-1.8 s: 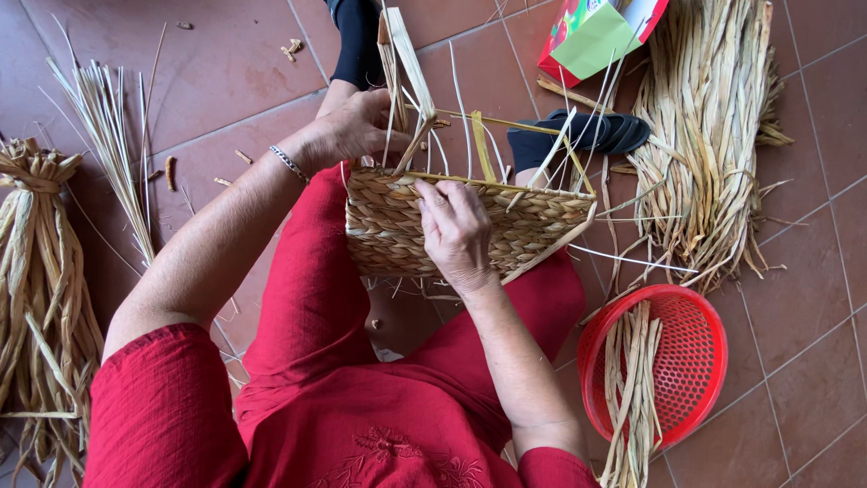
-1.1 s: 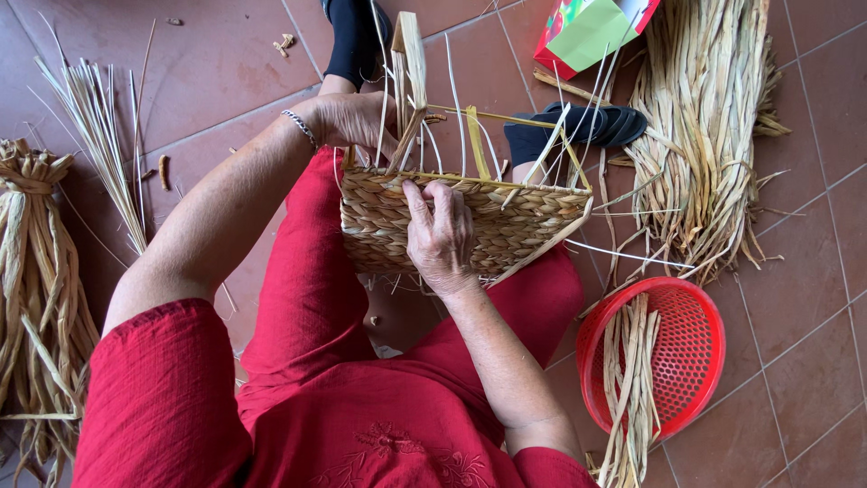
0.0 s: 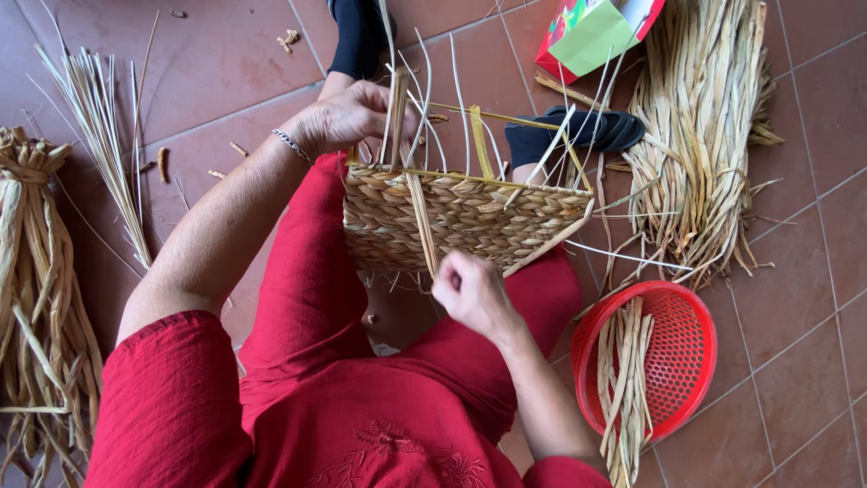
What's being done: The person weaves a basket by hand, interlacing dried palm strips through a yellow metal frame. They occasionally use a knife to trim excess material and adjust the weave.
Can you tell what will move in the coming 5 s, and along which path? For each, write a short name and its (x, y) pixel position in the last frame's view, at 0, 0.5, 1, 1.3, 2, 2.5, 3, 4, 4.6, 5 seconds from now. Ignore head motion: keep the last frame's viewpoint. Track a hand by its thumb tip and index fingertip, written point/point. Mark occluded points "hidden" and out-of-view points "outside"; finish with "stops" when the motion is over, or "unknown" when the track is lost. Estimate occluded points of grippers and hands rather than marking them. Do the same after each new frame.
dried palm weaving strip: (421, 221) (456, 282) (447, 244) (423, 224) (447, 260) (601, 291) (476, 201) (437, 95) (427, 94) (430, 263)
left hand: (415, 124)/(423, 127) (375, 153)/(408, 160) (382, 173)/(404, 155) (402, 156)/(392, 155) (402, 164)/(393, 154) (374, 134)/(400, 119) (416, 128)/(415, 97) (409, 173)/(420, 151) (412, 145)/(414, 145) (397, 156)/(417, 154)
right hand: (440, 278)/(450, 282) (508, 390)/(511, 391) (444, 254)/(455, 230) (416, 218)/(428, 239) (450, 274)/(453, 258) (604, 324)/(593, 288) (483, 183)/(485, 232) (419, 207)/(414, 180) (411, 192)/(424, 201) (459, 353)/(465, 355)

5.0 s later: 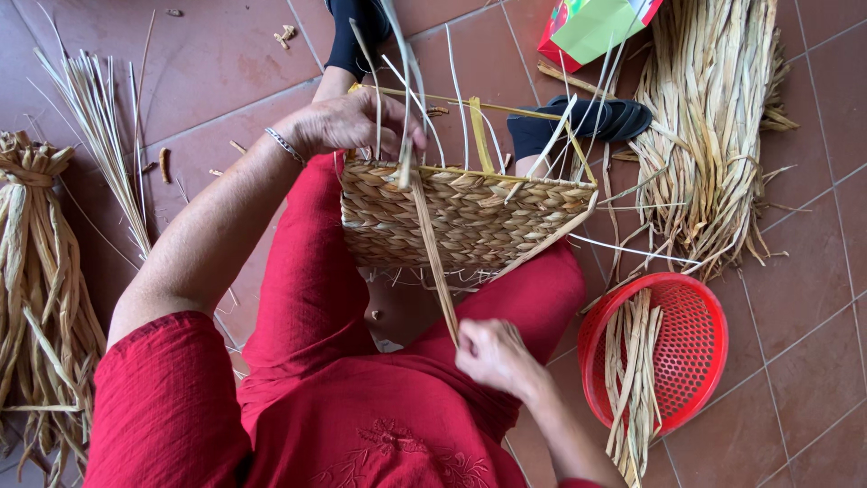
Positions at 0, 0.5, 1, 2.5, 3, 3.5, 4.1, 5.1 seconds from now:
dried palm weaving strip: (433, 258) (447, 275) (458, 273) (419, 283) (416, 280) (416, 280) (386, 315) (515, 269)
left hand: (396, 148)/(417, 146) (387, 171)/(398, 158) (407, 157)/(395, 155) (423, 310)/(421, 312) (421, 310)/(421, 309) (417, 311)/(418, 313) (354, 308)/(353, 310) (375, 295)/(387, 285)
right hand: (464, 348)/(470, 350) (500, 376)/(500, 378) (472, 310)/(474, 292) (441, 310)/(445, 310) (436, 311)/(439, 311) (429, 307)/(433, 306) (490, 268)/(484, 277) (577, 319)/(553, 287)

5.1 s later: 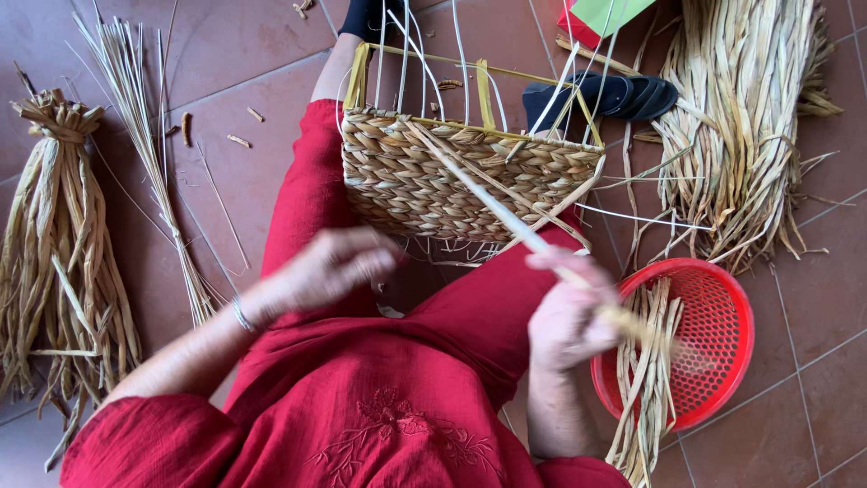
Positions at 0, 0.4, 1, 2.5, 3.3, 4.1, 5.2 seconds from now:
dried palm weaving strip: (528, 237) (512, 232) (461, 138) (468, 101) (467, 248) (454, 214) (501, 206)
left hand: (385, 264)/(398, 256) (348, 65)/(355, 53) (418, 106)/(423, 102) (422, 142)/(429, 141) (419, 129)/(433, 125) (397, 138)/(415, 129) (426, 92)/(436, 72)
right hand: (592, 290)/(568, 258) (520, 156)/(502, 185) (481, 97)/(463, 138) (429, 168)/(436, 153) (503, 333)/(506, 334) (452, 219)/(456, 227) (515, 184)/(499, 213)

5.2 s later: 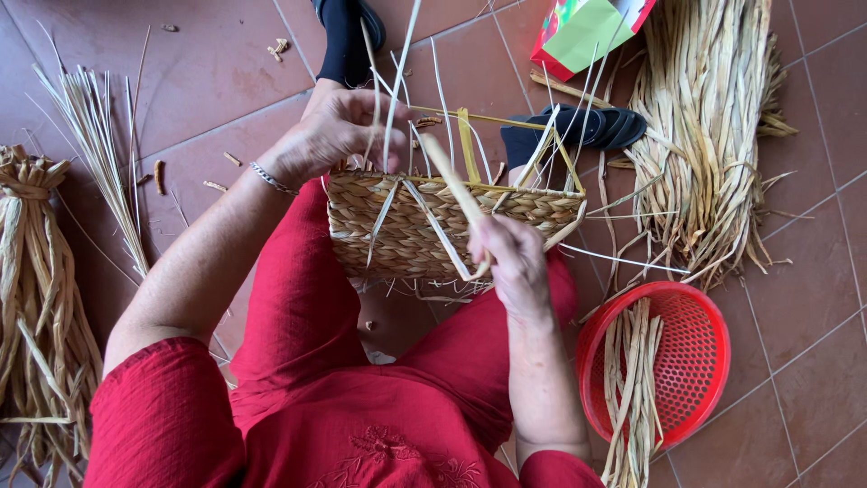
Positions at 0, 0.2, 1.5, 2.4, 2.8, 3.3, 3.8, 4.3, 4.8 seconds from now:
dried palm weaving strip: (480, 244) (466, 221) (400, 134) (408, 179) (459, 267) (459, 254) (450, 244) (513, 270) (478, 234)
left hand: (401, 135)/(410, 113) (405, 153)/(412, 111) (409, 175)/(419, 157) (405, 151)/(412, 154) (406, 163)/(417, 164) (419, 147)/(413, 161) (416, 152)/(410, 164) (409, 129)/(423, 130) (421, 172)/(428, 115)
right hand: (491, 223)/(478, 249) (459, 180)/(458, 217) (422, 213)/(416, 187) (428, 218)/(434, 227) (504, 340)/(511, 344) (451, 264)/(464, 243) (449, 246)/(460, 259) (547, 316)/(538, 293) (490, 203)/(478, 217)

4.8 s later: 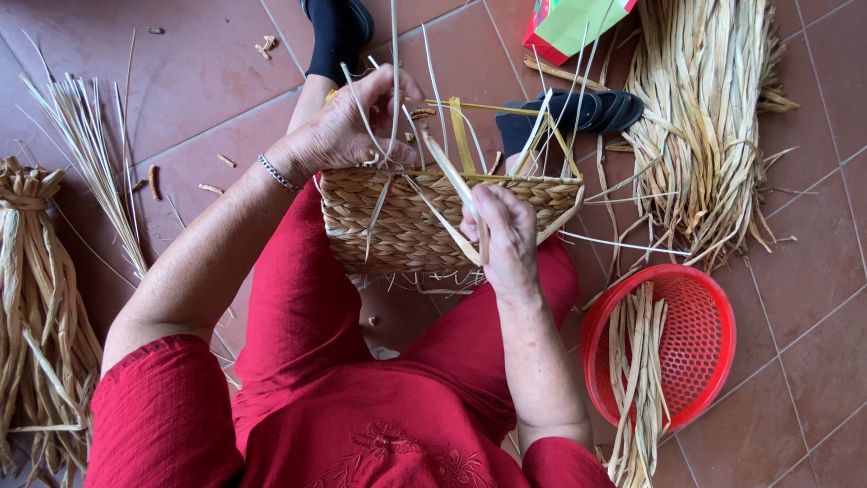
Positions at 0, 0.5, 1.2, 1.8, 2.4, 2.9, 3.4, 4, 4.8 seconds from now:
dried palm weaving strip: (474, 224) (469, 135) (490, 124) (483, 126) (466, 155) (438, 137) (435, 136) (404, 96) (439, 257)
left hand: (414, 163)/(418, 105) (403, 141)/(412, 131) (404, 113)/(410, 104) (401, 91)/(406, 74) (408, 108)/(414, 103) (406, 158)/(413, 145) (405, 171)/(407, 160) (411, 161)/(413, 155) (394, 173)/(405, 166)
right hand: (485, 192)/(474, 206) (485, 163)/(461, 165) (450, 170)/(452, 162) (493, 174)/(467, 199) (496, 183)/(465, 189) (421, 200)/(417, 181) (421, 202)/(416, 184) (411, 186)/(419, 189) (469, 344)/(475, 332)

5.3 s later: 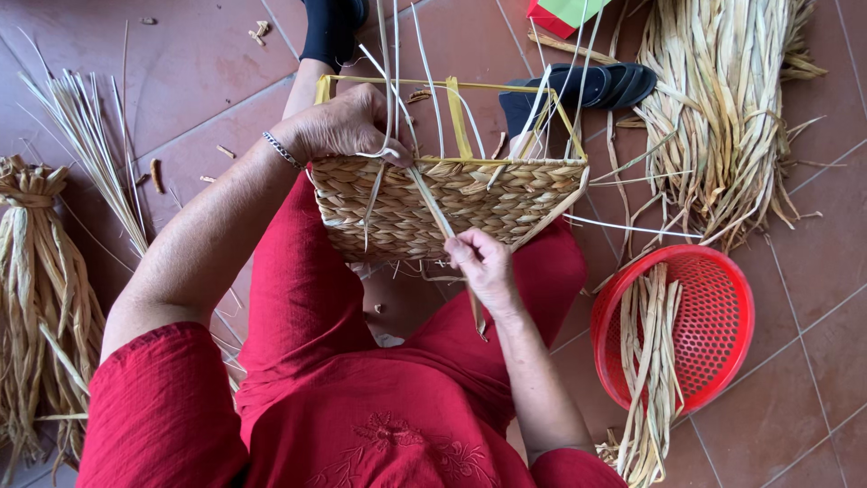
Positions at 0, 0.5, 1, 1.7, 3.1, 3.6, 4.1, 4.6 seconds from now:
dried palm weaving strip: (450, 237) (548, 219) (439, 200) (416, 85) (418, 92) (434, 183) (471, 233) (440, 216)
left hand: (406, 167)/(411, 156) (401, 138)/(417, 130) (402, 137)/(430, 96) (415, 118)/(416, 114) (426, 153)/(435, 149) (420, 125)/(430, 123) (407, 145)/(425, 142) (426, 138)/(423, 146)
right hand: (448, 243)/(448, 248) (578, 234)/(552, 222) (431, 170)/(430, 197) (441, 179)/(439, 166) (435, 189)/(437, 169) (449, 228)/(457, 235) (509, 305)/(519, 295) (438, 224)/(452, 241)

